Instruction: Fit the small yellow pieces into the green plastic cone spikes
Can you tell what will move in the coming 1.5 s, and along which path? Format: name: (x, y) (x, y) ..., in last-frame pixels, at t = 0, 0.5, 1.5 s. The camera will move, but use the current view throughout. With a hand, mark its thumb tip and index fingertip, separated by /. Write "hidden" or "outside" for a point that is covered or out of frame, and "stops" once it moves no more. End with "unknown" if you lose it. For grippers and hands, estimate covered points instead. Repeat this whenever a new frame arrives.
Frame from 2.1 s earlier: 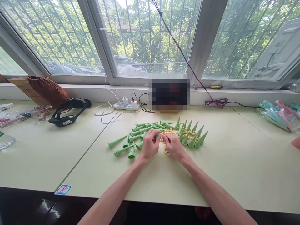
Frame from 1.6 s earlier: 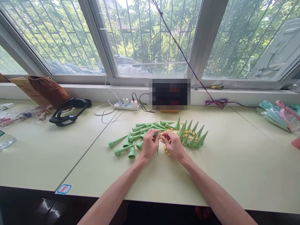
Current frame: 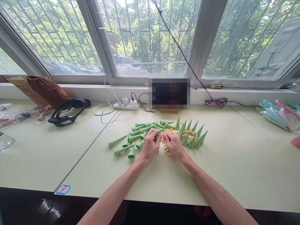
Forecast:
right hand: (164, 135)/(167, 142) (164, 135)/(163, 138) (165, 135)/(166, 141)

